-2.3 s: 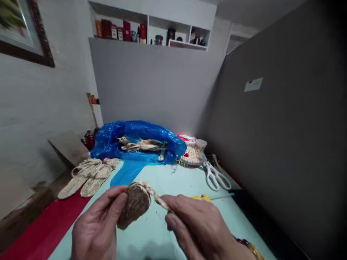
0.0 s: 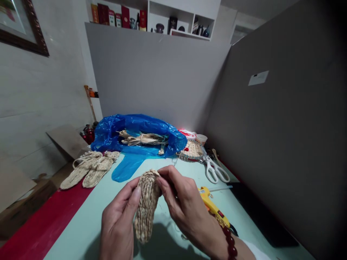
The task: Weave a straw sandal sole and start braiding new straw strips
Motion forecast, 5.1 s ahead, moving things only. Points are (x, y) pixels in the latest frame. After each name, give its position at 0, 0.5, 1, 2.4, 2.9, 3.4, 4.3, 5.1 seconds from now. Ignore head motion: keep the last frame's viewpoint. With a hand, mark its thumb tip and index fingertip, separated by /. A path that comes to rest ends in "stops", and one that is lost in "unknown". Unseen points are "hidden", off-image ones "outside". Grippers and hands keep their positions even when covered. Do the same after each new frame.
woven straw sandal sole with braid: (146, 204) (147, 231) (143, 229) (137, 218) (136, 213) (142, 198) (169, 211) (168, 202)
left hand: (143, 186)/(143, 176) (151, 185)/(151, 193) (142, 184)/(138, 190) unknown
right hand: (159, 180)/(156, 185) (153, 195)/(153, 198) (160, 208)/(153, 213) (156, 235)/(146, 210) (153, 228)/(144, 230) (162, 222)/(148, 206) (172, 187)/(175, 194) (174, 180)/(178, 190)

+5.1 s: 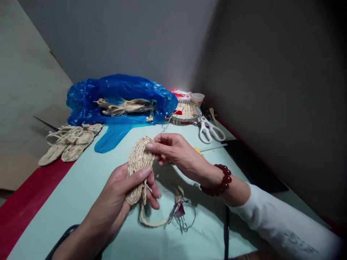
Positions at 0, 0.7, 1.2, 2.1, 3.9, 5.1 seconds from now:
woven straw sandal sole with braid: (139, 168) (139, 165) (138, 166) (130, 169) (133, 171) (139, 142)
left hand: (152, 166)/(153, 179) (151, 165)/(154, 168) (153, 165)/(153, 172) (133, 157)/(141, 151) (142, 166)/(145, 152) unknown
right hand: (145, 144)/(154, 155) (141, 152)/(155, 159) (145, 144)/(155, 158) (143, 152)/(147, 154) (143, 169)/(141, 169) (164, 150)/(165, 153)

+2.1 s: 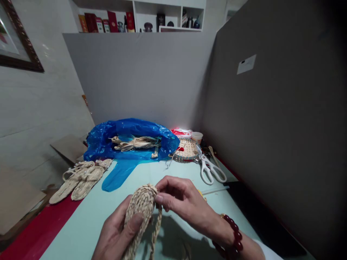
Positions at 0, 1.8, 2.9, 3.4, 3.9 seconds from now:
woven straw sandal sole with braid: (139, 217) (140, 218) (148, 188) (135, 212) (145, 214)
left hand: (143, 204)/(148, 195) (149, 213)/(151, 196) unknown
right hand: (152, 201)/(154, 201) (150, 216)/(147, 216) (169, 197)/(169, 200) (165, 202)/(161, 198) (156, 216)/(156, 218)

